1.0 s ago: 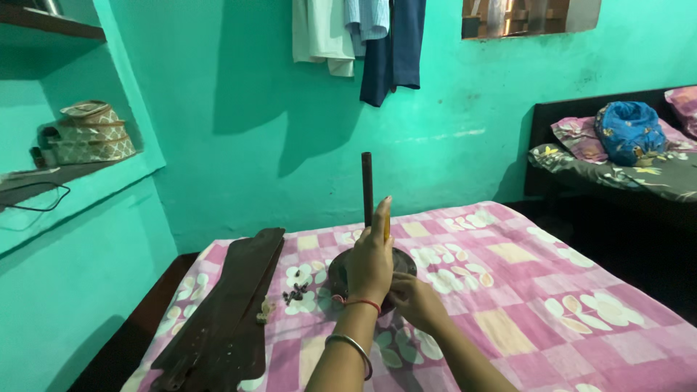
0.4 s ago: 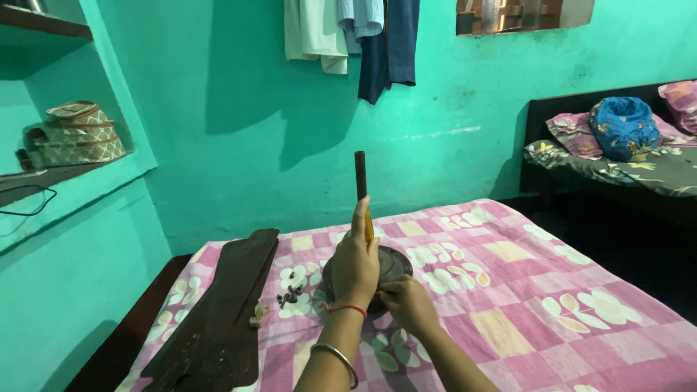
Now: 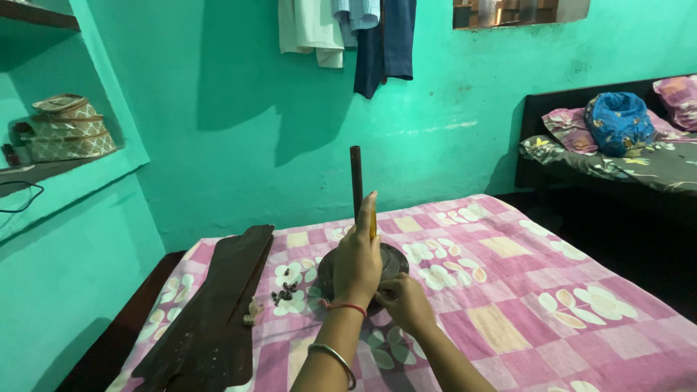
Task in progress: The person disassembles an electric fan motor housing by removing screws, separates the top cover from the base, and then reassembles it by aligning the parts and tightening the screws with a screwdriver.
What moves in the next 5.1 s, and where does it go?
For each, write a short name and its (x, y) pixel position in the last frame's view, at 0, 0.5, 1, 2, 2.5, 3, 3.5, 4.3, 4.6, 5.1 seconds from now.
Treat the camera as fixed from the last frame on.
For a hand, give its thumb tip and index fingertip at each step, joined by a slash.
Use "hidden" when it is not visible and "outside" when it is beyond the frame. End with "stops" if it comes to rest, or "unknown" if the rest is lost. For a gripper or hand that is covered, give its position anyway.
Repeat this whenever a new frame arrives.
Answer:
yellow-handled screwdriver: (374, 224) (372, 220) (372, 219) (364, 210) (350, 205) (357, 209) (360, 210) (363, 213) (367, 215) (365, 207)
left hand: (379, 235)/(371, 191) (379, 229)/(371, 188) (382, 227)/(372, 190) (374, 214)/(366, 179) (359, 207)/(347, 174) (366, 213)/(356, 179) (367, 211)/(355, 178) (372, 214)/(363, 181) (378, 219)/(368, 185) (373, 210)/(367, 172)

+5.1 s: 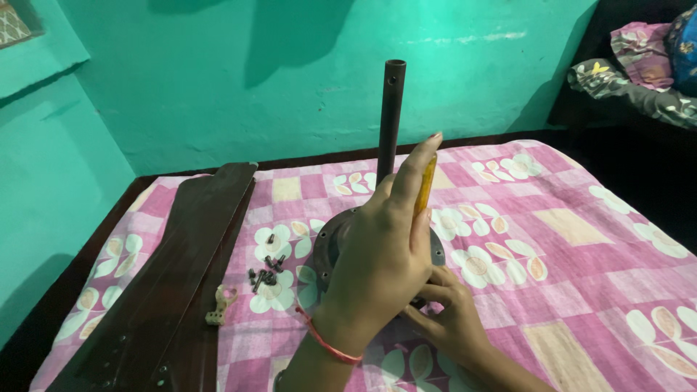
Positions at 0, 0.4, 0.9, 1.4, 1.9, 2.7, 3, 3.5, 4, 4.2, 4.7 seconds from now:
yellow-handled screwdriver: (423, 200) (416, 202) (410, 206) (399, 199) (388, 188) (410, 199) (414, 199) stops
left hand: (434, 205)/(441, 128) (427, 209)/(425, 134) (426, 215)/(415, 150) (416, 202)/(405, 137) (408, 192)/(389, 124) (424, 207)/(412, 143) (426, 208)/(418, 141) (422, 206)/(417, 138) (418, 209)/(415, 137) (430, 209)/(422, 141) (427, 210)/(422, 141)
right hand: (402, 309)/(402, 294) (399, 312)/(399, 297) (399, 315)/(397, 296) (402, 300)/(400, 286) (408, 295)/(396, 278) (405, 311)/(401, 290) stops

